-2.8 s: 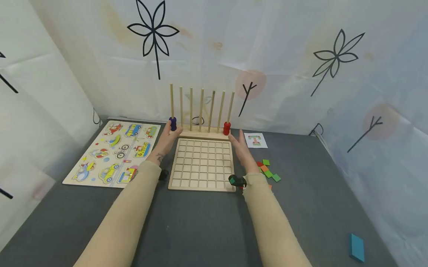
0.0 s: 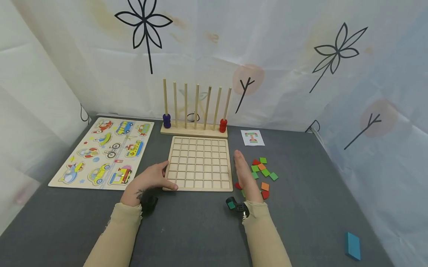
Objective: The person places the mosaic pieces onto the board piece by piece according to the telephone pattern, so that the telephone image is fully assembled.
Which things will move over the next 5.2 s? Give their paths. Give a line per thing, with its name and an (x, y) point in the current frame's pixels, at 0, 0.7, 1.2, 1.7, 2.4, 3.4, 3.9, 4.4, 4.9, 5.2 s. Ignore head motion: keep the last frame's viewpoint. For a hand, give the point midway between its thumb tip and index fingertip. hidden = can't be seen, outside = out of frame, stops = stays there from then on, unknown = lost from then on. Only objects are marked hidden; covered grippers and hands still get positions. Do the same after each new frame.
green square tile: (274, 177) (274, 177) (274, 177) (274, 177) (273, 176) (239, 146) (217, 150) (215, 154) stops
right hand: (236, 151) (237, 152) (240, 151) (270, 153) (275, 176) (237, 148) (217, 150) (214, 153) stops

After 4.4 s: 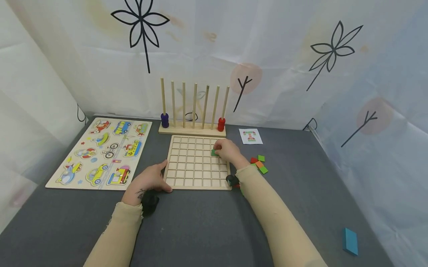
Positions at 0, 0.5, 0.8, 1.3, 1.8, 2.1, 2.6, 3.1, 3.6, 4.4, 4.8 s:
red quarter-circle tile: (253, 160) (253, 160) (253, 160) hidden hidden hidden hidden hidden (235, 142) (215, 145) (213, 146)
right hand: (213, 152) (213, 151) (213, 152) (230, 144) (254, 160) (252, 160) (255, 158) (246, 161) (234, 144) (213, 144) (213, 145)

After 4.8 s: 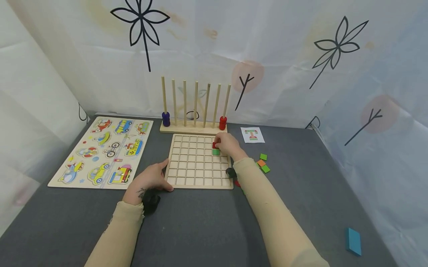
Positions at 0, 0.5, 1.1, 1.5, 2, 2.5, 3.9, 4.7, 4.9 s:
lime green square tile: (263, 156) (263, 156) (263, 156) (263, 156) (263, 156) (263, 155) (211, 141) (208, 145) (208, 145)
right hand: (214, 144) (215, 144) (242, 136) (263, 148) (266, 157) (266, 157) (210, 141) (207, 144) (208, 144)

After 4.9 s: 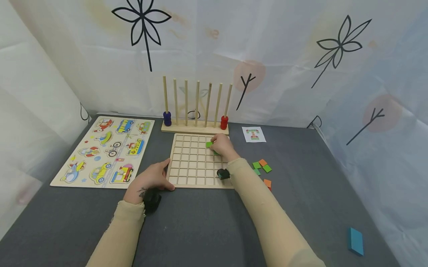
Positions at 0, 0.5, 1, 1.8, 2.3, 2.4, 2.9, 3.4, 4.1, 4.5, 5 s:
lime green square tile: (267, 168) (267, 168) (267, 168) (267, 168) (267, 169) (267, 169) (266, 170) (265, 171) (250, 149) (224, 141) (207, 142)
right hand: (209, 144) (210, 139) (238, 141) (268, 167) (268, 169) (268, 170) (266, 171) (266, 173) (250, 151) (225, 142) (206, 142)

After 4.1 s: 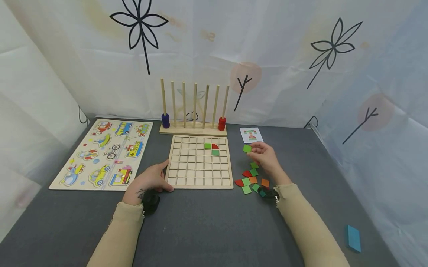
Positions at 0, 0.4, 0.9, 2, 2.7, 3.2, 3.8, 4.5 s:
lime green square tile: (247, 149) (222, 142) (205, 143) (200, 146) stops
lime green square tile: (254, 165) (254, 165) (254, 165) (254, 165) (254, 165) (254, 165) (254, 165) (231, 145)
right hand: (248, 151) (222, 143) (204, 143) (200, 142) (244, 148) (258, 164) (255, 165) (231, 146)

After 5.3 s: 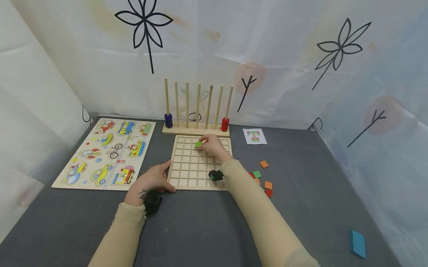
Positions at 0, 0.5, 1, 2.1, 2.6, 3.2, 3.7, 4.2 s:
red quarter-circle tile: (251, 175) (251, 175) (251, 175) (251, 175) (249, 176) (248, 174) (240, 159) (202, 143)
right hand: (197, 144) (194, 145) (193, 145) (240, 165) (246, 174) (249, 176) (236, 163) (200, 143)

